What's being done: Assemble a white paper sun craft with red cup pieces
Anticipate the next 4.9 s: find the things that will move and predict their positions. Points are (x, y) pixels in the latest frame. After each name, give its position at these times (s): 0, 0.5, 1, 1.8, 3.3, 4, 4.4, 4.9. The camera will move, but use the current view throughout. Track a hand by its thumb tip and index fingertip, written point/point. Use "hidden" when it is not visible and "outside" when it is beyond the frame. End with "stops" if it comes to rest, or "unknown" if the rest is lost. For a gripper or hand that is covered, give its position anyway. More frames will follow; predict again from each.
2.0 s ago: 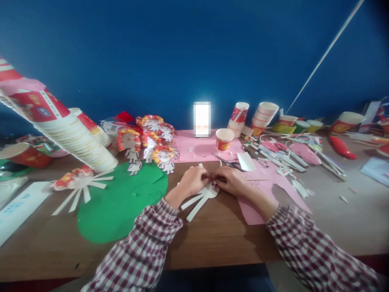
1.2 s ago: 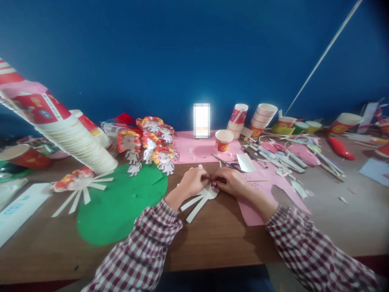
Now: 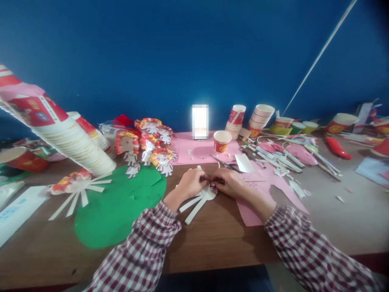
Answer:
thin wooden stick: (246, 182) (245, 181) (246, 181) (246, 181) (234, 173) (245, 172) stops
left hand: (206, 182)/(208, 183) (206, 181)/(209, 182) (206, 181)/(208, 182) (206, 181)/(209, 182) (207, 179)/(208, 180) (210, 178)/(214, 177) (213, 182)/(216, 182) (211, 174)/(214, 172)
right hand: (215, 182)/(211, 182) (215, 182)/(211, 182) (215, 182)/(212, 181) (215, 182)/(211, 182) (219, 172)/(219, 173) (216, 172)/(212, 175) (219, 170)/(214, 169) (215, 175)/(215, 159)

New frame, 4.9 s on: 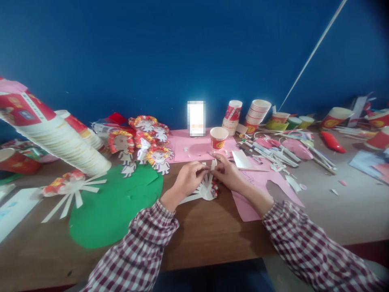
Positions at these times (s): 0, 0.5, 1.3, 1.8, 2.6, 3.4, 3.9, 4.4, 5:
white paper sun craft cut from a cup: (205, 190) (204, 194) (201, 194) (200, 196) stops
thin wooden stick: (242, 170) (242, 169) (241, 169) (240, 169) (241, 170) (229, 167) stops
right hand: (212, 172)/(211, 156) (209, 174)/(208, 169) (209, 175)/(210, 166) (209, 176)/(207, 171) (211, 170)/(209, 171) (222, 162)/(220, 162) (221, 165)/(220, 167) (218, 165)/(213, 161) (216, 169)/(211, 169)

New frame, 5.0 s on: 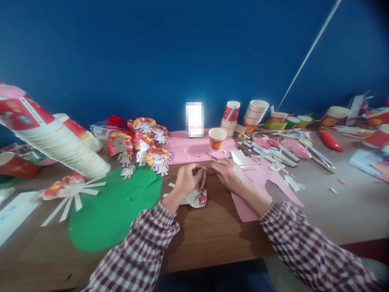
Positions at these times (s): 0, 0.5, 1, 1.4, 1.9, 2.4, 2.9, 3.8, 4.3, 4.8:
white paper sun craft cut from a cup: (197, 198) (197, 199) (198, 199) (198, 199) (200, 197) (204, 200) stops

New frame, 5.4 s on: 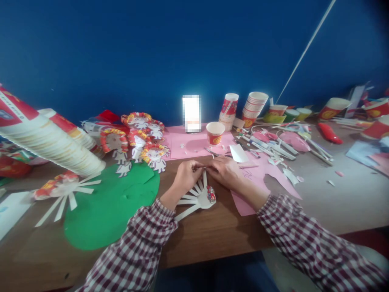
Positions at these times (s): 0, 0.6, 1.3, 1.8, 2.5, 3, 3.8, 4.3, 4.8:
left hand: (203, 168)/(205, 167) (203, 171)/(205, 167) (203, 171)/(205, 171) (202, 172)/(203, 173) (204, 167)/(203, 175) (203, 168)/(204, 173) (202, 168)/(205, 171) (202, 169)/(206, 167) (202, 170)/(203, 176)

